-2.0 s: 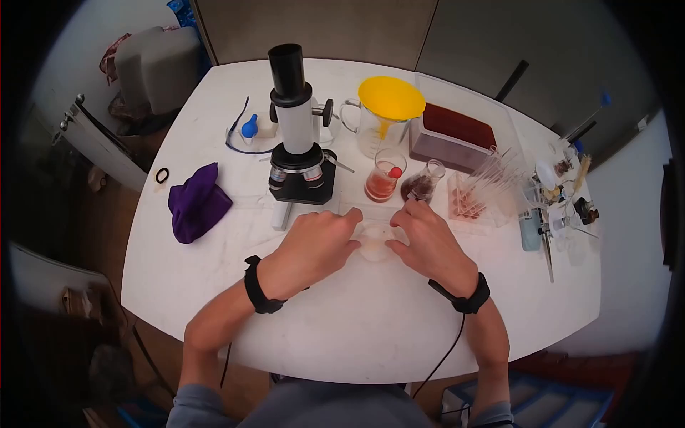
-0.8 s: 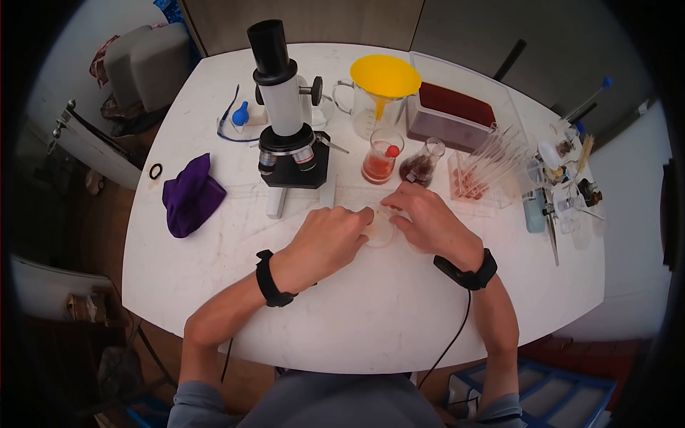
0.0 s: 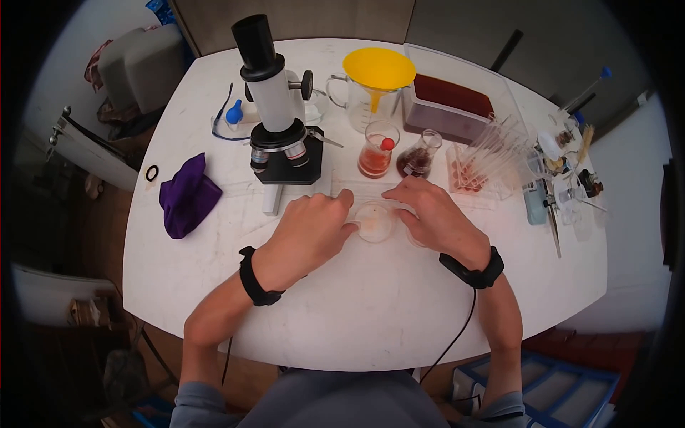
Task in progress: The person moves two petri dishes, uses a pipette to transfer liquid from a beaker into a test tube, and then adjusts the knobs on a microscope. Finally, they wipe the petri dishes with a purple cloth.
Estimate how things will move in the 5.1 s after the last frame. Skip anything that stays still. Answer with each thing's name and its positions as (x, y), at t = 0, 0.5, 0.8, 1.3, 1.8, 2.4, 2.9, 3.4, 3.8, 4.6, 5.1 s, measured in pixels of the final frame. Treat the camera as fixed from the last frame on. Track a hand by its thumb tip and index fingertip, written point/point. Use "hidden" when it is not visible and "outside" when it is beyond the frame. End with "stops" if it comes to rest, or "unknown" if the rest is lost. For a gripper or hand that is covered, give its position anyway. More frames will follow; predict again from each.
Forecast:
left hand: (351, 230)/(345, 210) (348, 240)/(340, 225) (351, 238)/(346, 210) (347, 233)/(343, 215) (346, 236)/(338, 225) (345, 239)/(337, 227) (346, 238)/(337, 229) (347, 242)/(339, 219) (348, 243)/(341, 213) (406, 316)/(389, 312) (405, 310)/(391, 311)
right hand: (401, 214)/(388, 198) (396, 218)/(379, 205) (393, 218)/(376, 204) (421, 229)/(410, 219) (415, 229)/(407, 221) (427, 235)/(423, 222) (426, 252)/(430, 210) (426, 249)/(427, 209) (431, 247)/(434, 208) (496, 188)/(503, 176) (515, 171)/(517, 161)

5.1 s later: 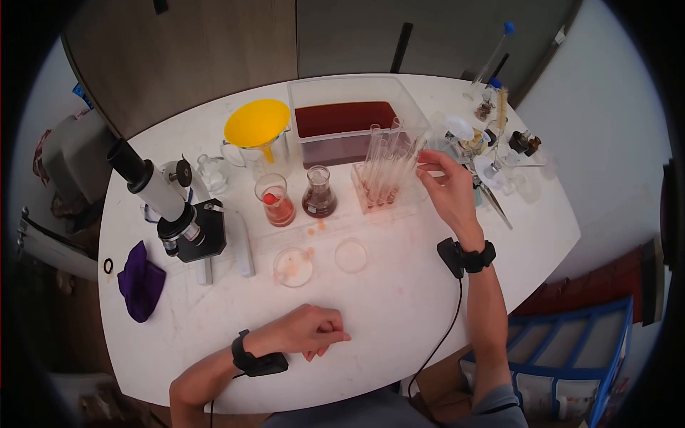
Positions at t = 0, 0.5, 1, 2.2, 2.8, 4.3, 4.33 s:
glass test tube: (410, 163) (436, 162) (415, 225) (375, 245) (365, 248) (373, 253) (372, 253)
right hand: (419, 171)/(419, 160) (441, 156)/(440, 149) (410, 238)/(409, 232) (413, 242)/(391, 228) (398, 247)/(396, 243) (401, 266)/(393, 252) (400, 265)/(391, 251)

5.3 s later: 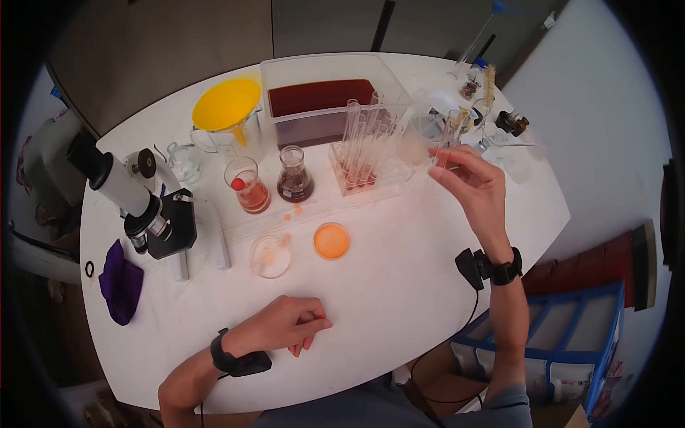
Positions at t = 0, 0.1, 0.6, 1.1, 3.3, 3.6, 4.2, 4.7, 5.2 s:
glass test tube: (445, 144) (435, 133) (401, 124) (390, 132) (391, 125) (388, 126) hidden hidden hidden
glass test tube: hidden hidden hidden hidden hidden hidden (388, 147) (413, 171) (367, 228)
right hand: (433, 172)/(431, 156) (436, 140)/(438, 132) (397, 130)/(403, 130) (388, 137)/(395, 138) (390, 134)/(392, 130) (387, 137)/(389, 132) (381, 168)/(386, 160) (412, 170)/(410, 157) (389, 233)/(375, 219)

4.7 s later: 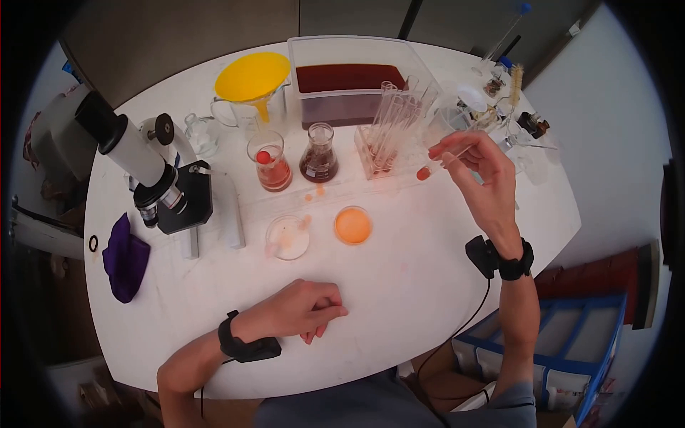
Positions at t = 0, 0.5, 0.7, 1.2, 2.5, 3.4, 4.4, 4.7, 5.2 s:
glass test tube: (447, 159) (391, 215) (387, 216) (381, 214) (392, 231) (432, 113) hidden hidden hidden
right hand: (447, 159)/(445, 145) (414, 222)/(401, 206) (414, 220)/(401, 203) (418, 214)/(401, 194) (419, 238)/(407, 223) (424, 122)/(428, 121) (387, 200)/(392, 191) (407, 156)/(411, 145) (394, 164)/(399, 158)

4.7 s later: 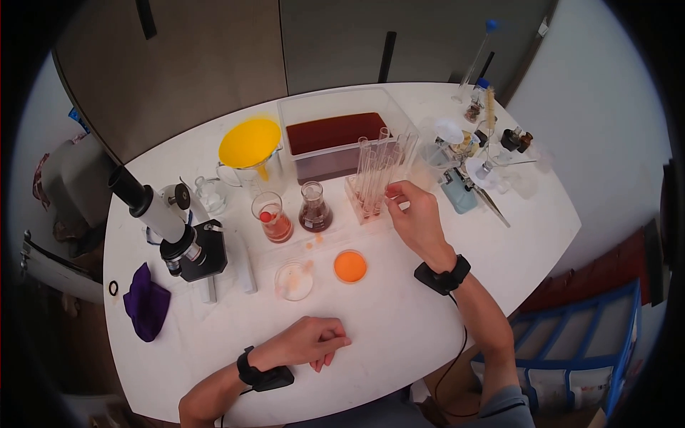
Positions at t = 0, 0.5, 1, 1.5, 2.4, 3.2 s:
glass test tube: hidden (382, 189) (388, 173) (428, 218) (372, 255) (374, 261)
right hand: (391, 199)/(393, 189) (379, 208)/(383, 202) (386, 181)/(392, 173) (429, 227)/(423, 211) (404, 253)/(383, 237) (395, 268)/(376, 249)

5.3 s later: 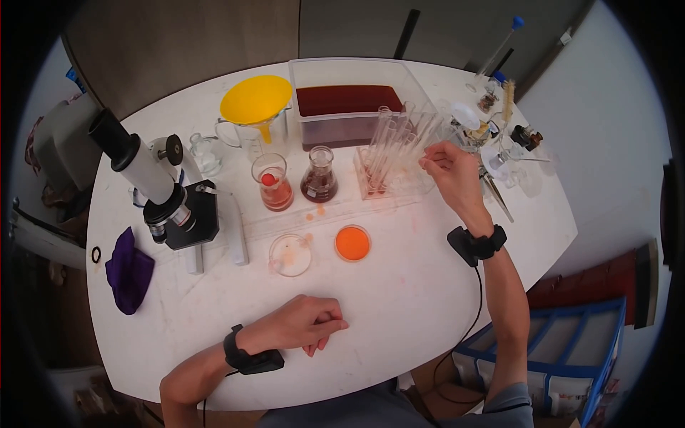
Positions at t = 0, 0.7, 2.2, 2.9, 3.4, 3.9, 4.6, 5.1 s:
glass test tube: hidden hidden (445, 168) (438, 210) (391, 232) (384, 235) (388, 239) (410, 216)
right hand: (425, 158)/(430, 153) (378, 223)/(384, 213) (443, 166)/(443, 157) (442, 219)/(437, 205) (424, 237)/(411, 224) (420, 244)/(410, 229) (421, 261)/(405, 235) (417, 238)/(415, 221)

